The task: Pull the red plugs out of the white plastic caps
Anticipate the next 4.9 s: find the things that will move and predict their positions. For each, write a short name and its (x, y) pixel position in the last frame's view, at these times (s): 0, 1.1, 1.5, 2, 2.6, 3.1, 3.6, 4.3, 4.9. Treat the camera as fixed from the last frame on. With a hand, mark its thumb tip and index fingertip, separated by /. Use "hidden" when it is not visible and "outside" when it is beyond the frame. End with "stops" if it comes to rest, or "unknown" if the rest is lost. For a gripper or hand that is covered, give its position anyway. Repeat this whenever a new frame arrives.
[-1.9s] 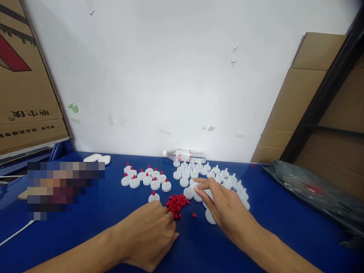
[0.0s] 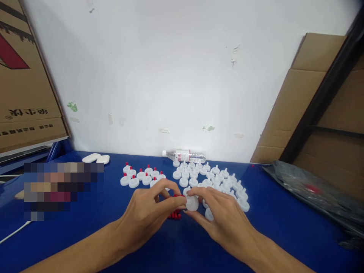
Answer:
white plastic cap: (192, 202) (189, 209) (190, 198) (168, 186) hidden hidden (163, 188) hidden hidden
white plastic cap: (187, 192) (187, 192) (187, 192) (187, 192) (193, 188) (199, 188) (201, 185) (198, 195) (197, 199)
small red plug: (184, 201) (180, 207) hidden hidden hidden hidden (164, 181) hidden hidden
small red plug: (194, 214) (194, 214) (194, 214) (194, 214) (194, 214) (194, 214) hidden hidden (184, 195)
left hand: (174, 199)/(186, 203) (177, 206)/(188, 209) (179, 195)/(186, 194) (166, 183)/(168, 187) (164, 177)/(167, 180) (168, 185)/(174, 183) (191, 220)/(197, 219) (177, 190)/(192, 186) (181, 196)/(190, 195)
right hand: (191, 209)/(187, 196) (193, 217)/(190, 219) (189, 206)/(187, 193) (195, 196)/(186, 191) (196, 194)/(187, 186) (200, 190)/(192, 186) (200, 190)/(196, 179) (195, 201)/(188, 186) (195, 205)/(190, 196)

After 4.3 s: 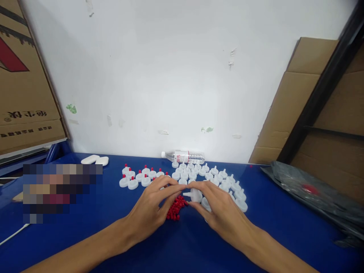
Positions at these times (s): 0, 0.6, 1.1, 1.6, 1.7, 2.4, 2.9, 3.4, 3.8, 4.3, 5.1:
white plastic cap: (196, 196) (195, 200) (192, 198) (172, 183) (170, 185) (161, 179) hidden hidden hidden hidden hidden
white plastic cap: (196, 197) (196, 197) (196, 197) (196, 197) (196, 197) (196, 197) (197, 198) (198, 198) (196, 192) (192, 196) (187, 205)
small red plug: hidden (182, 196) (183, 194) (170, 179) (169, 180) hidden hidden hidden hidden hidden hidden
small red plug: hidden hidden hidden hidden hidden hidden hidden (172, 184) hidden hidden (180, 206)
left hand: (175, 191)/(190, 187) (179, 197)/(188, 196) (180, 197)/(189, 195) (170, 182)/(174, 180) (169, 183)/(173, 183) (163, 176)/(167, 175) (171, 198)/(171, 202) (170, 186)/(176, 187) (172, 187)/(178, 187) (178, 195)/(186, 194) (177, 199)/(183, 214)
right hand: (193, 202)/(186, 187) (192, 206)/(188, 197) (189, 209)/(191, 191) (195, 201)/(189, 182) (196, 200)/(190, 181) (198, 196)/(192, 197) (199, 200)/(192, 197) (197, 200)/(194, 197) (195, 198)/(189, 183) (191, 203)/(184, 184) (194, 211)/(177, 196)

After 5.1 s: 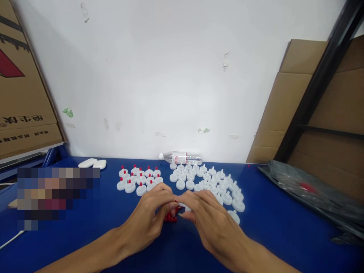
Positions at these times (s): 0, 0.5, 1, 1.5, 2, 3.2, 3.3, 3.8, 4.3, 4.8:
white plastic cap: (184, 206) (185, 200) (162, 191) (162, 189) hidden hidden hidden hidden hidden hidden
white plastic cap: hidden hidden hidden (198, 196) (195, 194) (188, 201) (187, 196) (168, 184) (168, 185) (166, 187)
small red plug: (177, 208) (181, 201) (160, 183) hidden hidden hidden hidden hidden hidden hidden
left hand: (174, 201)/(181, 215) (178, 194)/(182, 207) (162, 184)/(161, 187) (170, 195)/(177, 197) (169, 193)/(174, 193) (178, 197)/(181, 205) (179, 196)/(184, 197) (160, 182)/(170, 183) (167, 184)/(175, 181) (172, 198)/(177, 201)
right hand: (191, 212)/(174, 198) (186, 207)/(177, 195) (194, 195)/(194, 190) (193, 200)/(193, 195) (196, 199)/(188, 187) (190, 210)/(187, 201) (188, 208)/(186, 191) (191, 194)/(190, 183) (191, 196)/(185, 187) (190, 202)/(186, 196)

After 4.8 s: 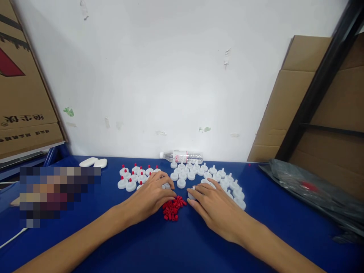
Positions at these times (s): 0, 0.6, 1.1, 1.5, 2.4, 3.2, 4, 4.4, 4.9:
white plastic cap: (192, 194) (193, 194) (189, 195) (188, 193) (185, 199) (170, 189) (163, 186) hidden hidden
small red plug: hidden hidden (178, 191) (178, 193) (177, 199) (168, 181) (162, 180) hidden hidden
left hand: (173, 197)/(177, 200) (172, 195)/(175, 198) (177, 189)/(178, 192) (178, 189)/(180, 192) (177, 197)/(180, 213) (168, 183)/(173, 182) (163, 181)/(165, 184) (170, 193)/(172, 199) (170, 197)/(171, 204)
right hand: (191, 201)/(186, 195) (192, 199)/(189, 194) (194, 203)/(181, 202) (202, 203)/(181, 201) (205, 210)/(189, 219) (189, 198)/(181, 191) (190, 195)/(183, 185) (192, 196)/(184, 190) (189, 200)/(183, 189)

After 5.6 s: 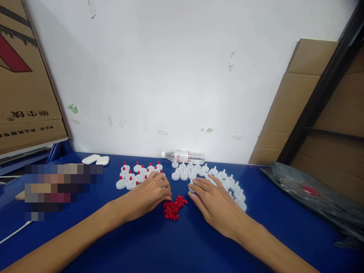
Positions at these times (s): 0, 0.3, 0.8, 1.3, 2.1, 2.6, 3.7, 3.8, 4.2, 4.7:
white plastic cap: (192, 188) (194, 192) (191, 194) (188, 193) (187, 193) (153, 195) hidden hidden hidden hidden
white plastic cap: hidden hidden hidden hidden hidden (208, 183) (196, 190) (196, 191) (190, 196) (189, 197)
small red plug: hidden (168, 199) (173, 196) (178, 192) (179, 192) (154, 189) hidden hidden hidden hidden
small red plug: hidden hidden hidden hidden hidden hidden (167, 203) (168, 193) (172, 194) (179, 195)
left hand: (171, 197)/(171, 202) (169, 198)/(168, 202) (176, 188)/(181, 190) (178, 192)/(182, 194) (180, 191)/(184, 196) (159, 189)/(157, 194) (166, 202)/(164, 204) (167, 193)/(168, 197) (174, 195)/(186, 195) (177, 195)/(184, 195)
right hand: (192, 195)/(186, 188) (192, 197)/(189, 193) (194, 198)/(184, 193) (194, 199)/(191, 202) (195, 200)/(191, 210) (205, 181)/(207, 180) (196, 193)/(189, 192) (196, 195)/(188, 190) (191, 201)/(186, 196) (193, 204)/(192, 211)

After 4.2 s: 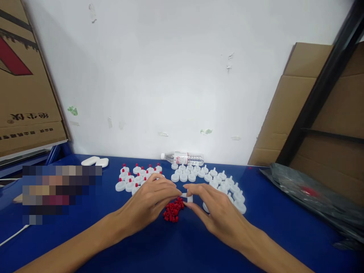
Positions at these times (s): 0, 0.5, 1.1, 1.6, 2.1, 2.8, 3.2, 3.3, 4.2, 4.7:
white plastic cap: (189, 197) (188, 199) (187, 202) (172, 191) (161, 187) hidden hidden hidden hidden hidden
white plastic cap: (175, 177) (175, 177) (175, 177) (175, 177) (174, 177) (188, 181) (180, 191) (180, 190) (268, 239) hidden
small red plug: (172, 196) (179, 197) (179, 205) hidden hidden hidden hidden hidden hidden hidden
small red plug: hidden hidden hidden hidden hidden (168, 203) (172, 183) (175, 184) stops
left hand: (174, 196)/(185, 196) (176, 197)/(184, 196) (174, 197)/(186, 207) (166, 186)/(175, 190) (158, 182)/(166, 185) (166, 200)/(167, 203) (170, 184)/(177, 184) (172, 186)/(178, 187) (176, 185)/(177, 194) (172, 185)/(174, 188)
right hand: (191, 203)/(186, 198) (193, 206)/(191, 213) (192, 210)/(198, 231) (191, 191)/(189, 190) (176, 180)/(172, 180) (188, 186)/(181, 181) (181, 197)/(172, 180) (181, 197)/(172, 178) (190, 185)/(178, 182) (260, 168)/(253, 162)

